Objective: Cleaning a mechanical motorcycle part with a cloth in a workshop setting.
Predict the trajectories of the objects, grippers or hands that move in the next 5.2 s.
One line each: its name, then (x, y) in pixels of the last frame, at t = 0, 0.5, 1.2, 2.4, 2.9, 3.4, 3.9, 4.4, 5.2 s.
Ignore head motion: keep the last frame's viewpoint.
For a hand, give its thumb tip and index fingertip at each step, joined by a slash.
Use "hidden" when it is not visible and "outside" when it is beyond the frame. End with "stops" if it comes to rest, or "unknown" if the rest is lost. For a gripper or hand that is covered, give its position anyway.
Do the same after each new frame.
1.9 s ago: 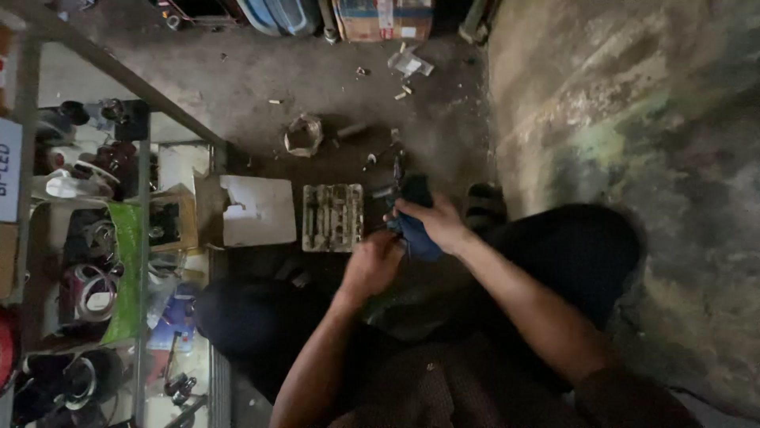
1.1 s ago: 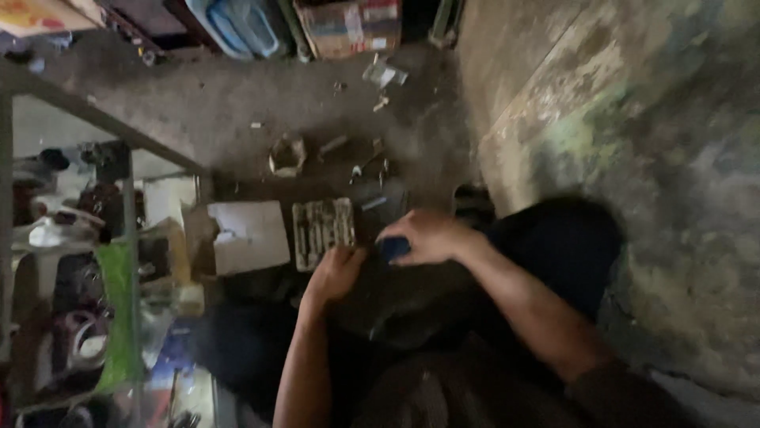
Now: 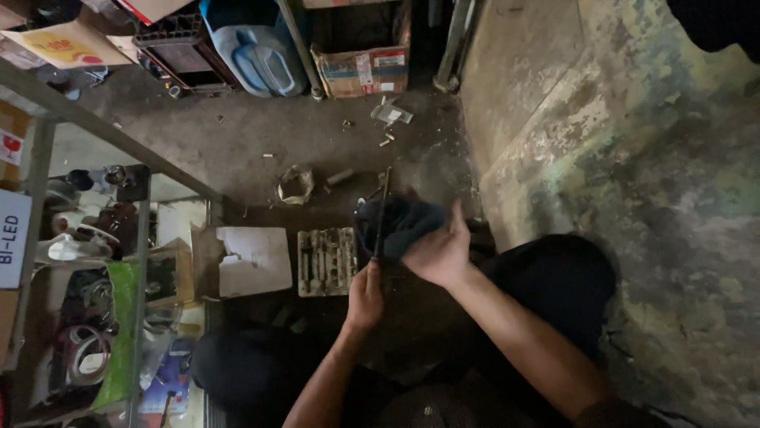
dark blue cloth: (401, 225) (387, 250) (442, 224) (401, 260) (378, 287) (374, 278) (399, 267) (387, 246) (418, 248)
dark metal rod: (382, 216) (405, 225) hidden (398, 247) (368, 274) (352, 272) (346, 263) (327, 263) (386, 279)
left hand: (373, 263)/(382, 282) (396, 273)/(397, 295) (414, 283)/(408, 310) (408, 297)/(412, 308) (358, 272)/(362, 263) (335, 263)/(339, 260) (330, 261)/(332, 253) (329, 268)/(330, 262) (376, 291)/(367, 299)
right hand: (454, 197)/(405, 191) (394, 229)/(388, 231) (476, 188)/(453, 188) (406, 230)/(395, 248) (371, 281)/(379, 296) (367, 300)/(377, 272) (405, 238)/(412, 264) (386, 255)/(393, 243) (406, 254)/(413, 228)

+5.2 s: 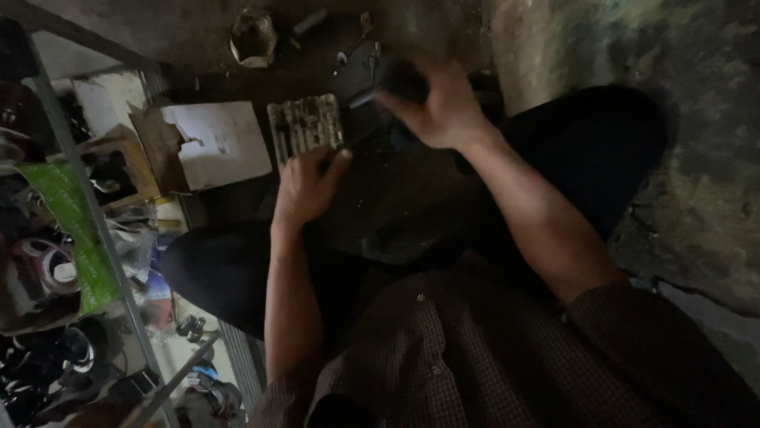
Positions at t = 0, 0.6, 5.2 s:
dark blue cloth: (401, 93) (462, 56) hidden
dark metal rod: (360, 138) (277, 72) hidden
metal shaft with disc end: (351, 50) (351, 50) (345, 30)
left hand: (347, 154)/(337, 163) (282, 117)/(293, 106) (348, 90)/(346, 87)
right hand: (385, 103)/(394, 60) (506, 11)/outside unknown

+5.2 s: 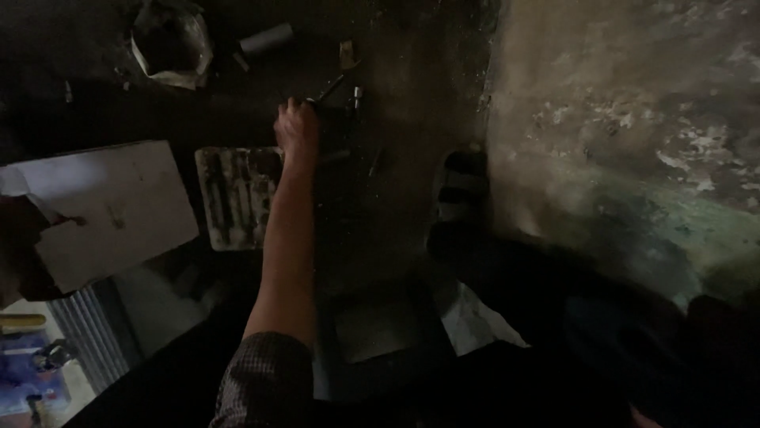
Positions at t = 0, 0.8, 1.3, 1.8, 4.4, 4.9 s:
dark blue cloth: hidden (632, 370) outside outside hidden hidden
metal shaft with disc end: (325, 92) (424, 318) outside (435, 416) hidden hidden
left hand: (307, 112)/(303, 107) (387, 366)/(372, 350) outside/(407, 398) (389, 411)/(404, 370) unknown

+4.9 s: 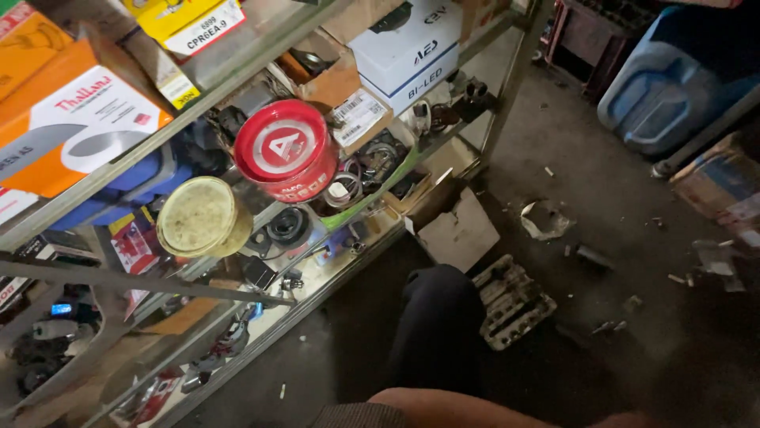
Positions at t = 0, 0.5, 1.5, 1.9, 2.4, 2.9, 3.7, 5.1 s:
metal shaft with disc end: hidden (695, 399) outside outside outside (720, 396) (730, 369) outside

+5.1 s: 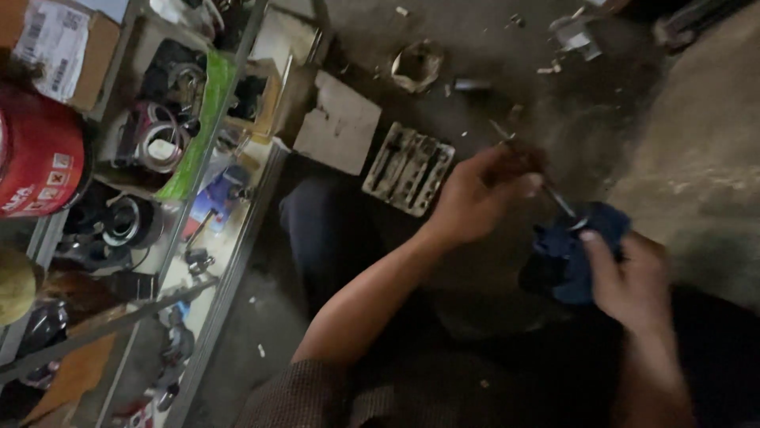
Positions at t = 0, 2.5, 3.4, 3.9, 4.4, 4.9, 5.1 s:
dark blue cloth: (576, 253) hidden (687, 287) (744, 287) (735, 246) outside outside
metal shaft with disc end: (543, 182) (597, 203) (626, 191) (650, 234) (658, 273) (697, 281) (689, 269)
left hand: (531, 181)/(534, 157) (581, 203)/(576, 194) (615, 196)/(612, 161) (650, 248)/(650, 218) (666, 284)/(667, 263) (625, 249)/(613, 268) (607, 237)/(591, 267)

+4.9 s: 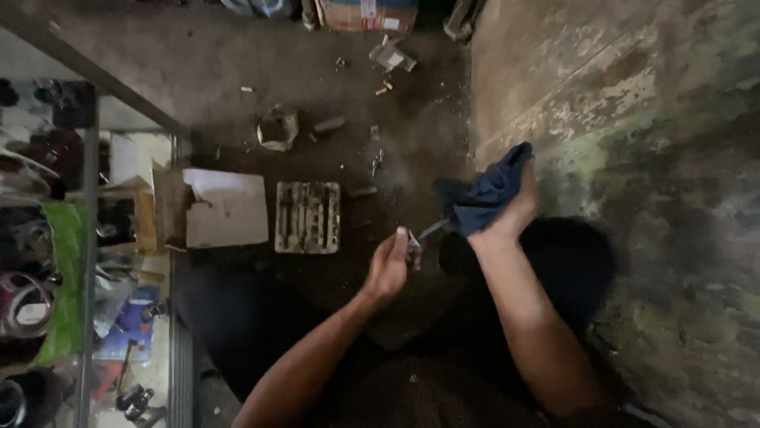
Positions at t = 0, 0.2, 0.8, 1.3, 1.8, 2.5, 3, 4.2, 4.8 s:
dark blue cloth: (487, 194) (486, 188) (518, 161) (476, 158) (488, 164) (501, 165) (479, 114) (428, 151) (459, 148)
metal shaft with disc end: (442, 224) (439, 218) (437, 189) (430, 193) (433, 202) (423, 205) (406, 168) (404, 190) (405, 165)
left hand: (403, 225)/(411, 241) (394, 222)/(401, 248) (378, 198)/(382, 230) (387, 198)/(390, 230) (397, 203)/(403, 230) (383, 203)/(385, 230) (350, 196)/(361, 228) (371, 223)/(391, 240) (368, 206)/(386, 231)
right hand: (532, 150)/(515, 166) (534, 151)/(517, 158) (584, 142)/(562, 122) (529, 135)/(499, 117) (534, 140)/(492, 129) (548, 133)/(506, 140) (536, 98)/(511, 71) (473, 131)/(463, 116) (488, 132)/(471, 122)

